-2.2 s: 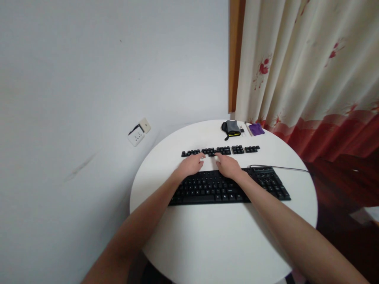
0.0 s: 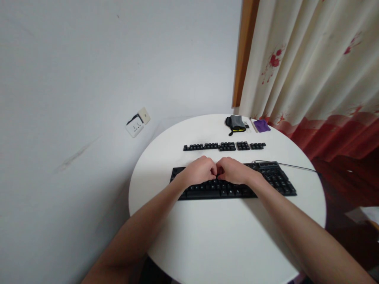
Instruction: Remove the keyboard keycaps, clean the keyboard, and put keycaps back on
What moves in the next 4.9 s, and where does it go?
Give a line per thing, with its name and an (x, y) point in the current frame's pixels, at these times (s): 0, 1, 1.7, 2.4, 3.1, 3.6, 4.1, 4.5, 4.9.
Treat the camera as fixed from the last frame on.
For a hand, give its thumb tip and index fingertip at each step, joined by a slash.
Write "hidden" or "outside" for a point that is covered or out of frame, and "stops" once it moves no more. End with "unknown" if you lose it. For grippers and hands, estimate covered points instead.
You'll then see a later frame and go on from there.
black keycap: (221, 149) (221, 149) (221, 149) (221, 149) (223, 153) (221, 160) (224, 171) stops
black keycap: (224, 149) (224, 149) (224, 149) (224, 149) (226, 152) (227, 161) (227, 170) (227, 173) (227, 174)
left hand: (213, 177)/(216, 180) (216, 177)/(219, 168) (214, 177)/(216, 168) (213, 161)/(215, 158) (220, 157)/(222, 151) (221, 159)/(224, 160) (224, 174)/(226, 172) stops
right hand: (221, 177)/(218, 178) (217, 176)/(215, 167) (218, 176)/(216, 167) (222, 162)/(219, 162) (228, 155)/(224, 151) (228, 160)/(226, 159) (230, 170)/(226, 171) (231, 176)/(226, 176) (230, 176)/(227, 175)

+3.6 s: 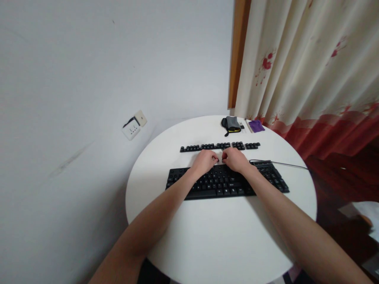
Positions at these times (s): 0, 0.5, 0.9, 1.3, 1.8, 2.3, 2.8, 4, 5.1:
black keycap: (217, 160) (220, 171) (221, 173) (221, 174) (220, 176) (221, 175) (220, 176) hidden hidden
black keycap: (223, 161) (223, 170) (223, 173) (223, 174) (223, 176) (223, 175) (223, 176) hidden hidden
black keycap: (228, 149) (228, 149) (228, 149) (228, 149) (228, 149) (228, 149) (228, 149) (228, 149) (233, 158)
left hand: (218, 160)/(220, 160) (220, 174)/(222, 172) (220, 175)/(222, 174) (219, 176)/(222, 175) (219, 178)/(221, 176) (219, 175)/(221, 176) (220, 176)/(220, 169) (219, 160)/(221, 155) (223, 156)/(226, 150)
right hand: (224, 161)/(222, 160) (226, 170)/(222, 171) (227, 176)/(222, 175) (226, 176)/(223, 175) (226, 176)/(221, 176) (226, 175)/(223, 176) (224, 176)/(224, 176) (227, 157)/(225, 155) (233, 161)/(233, 159)

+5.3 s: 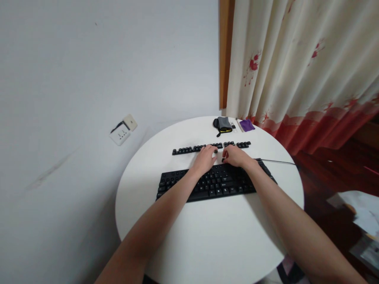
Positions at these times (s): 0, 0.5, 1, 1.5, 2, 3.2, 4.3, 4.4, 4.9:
black keycap: (216, 151) (215, 156) (217, 156) (220, 164) (223, 173) (221, 174) hidden hidden hidden
black keycap: (223, 159) (223, 160) (223, 160) (223, 161) (223, 161) (224, 173) hidden hidden hidden
left hand: (216, 157)/(219, 150) (217, 158)/(217, 157) (217, 155)/(220, 155) (220, 165)/(222, 163) (220, 175)/(225, 175) (221, 175)/(222, 174) (221, 159)/(223, 157) (221, 160)/(223, 156) (226, 154)/(227, 146)
right hand: (225, 162)/(224, 158) (225, 161)/(223, 159) (225, 161)/(223, 159) (224, 161)/(223, 160) (225, 162)/(223, 159) (228, 174)/(226, 175) (238, 146)/(235, 146) (237, 148)/(233, 146) (235, 153)/(229, 147)

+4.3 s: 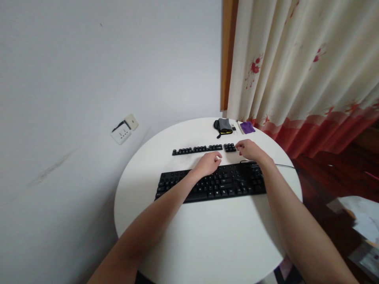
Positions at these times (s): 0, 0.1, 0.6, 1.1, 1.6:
black keycap: (230, 150) (230, 150) (232, 150) (234, 157) (234, 154)
left hand: (221, 160)/(223, 159) (221, 162)/(223, 157) (226, 156)/(227, 148) (227, 159)/(230, 160) (231, 157)/(232, 155)
right hand: (239, 148)/(235, 148) (238, 150)/(234, 148) (235, 155)/(229, 149) (235, 160)/(232, 158) (235, 154)/(231, 153)

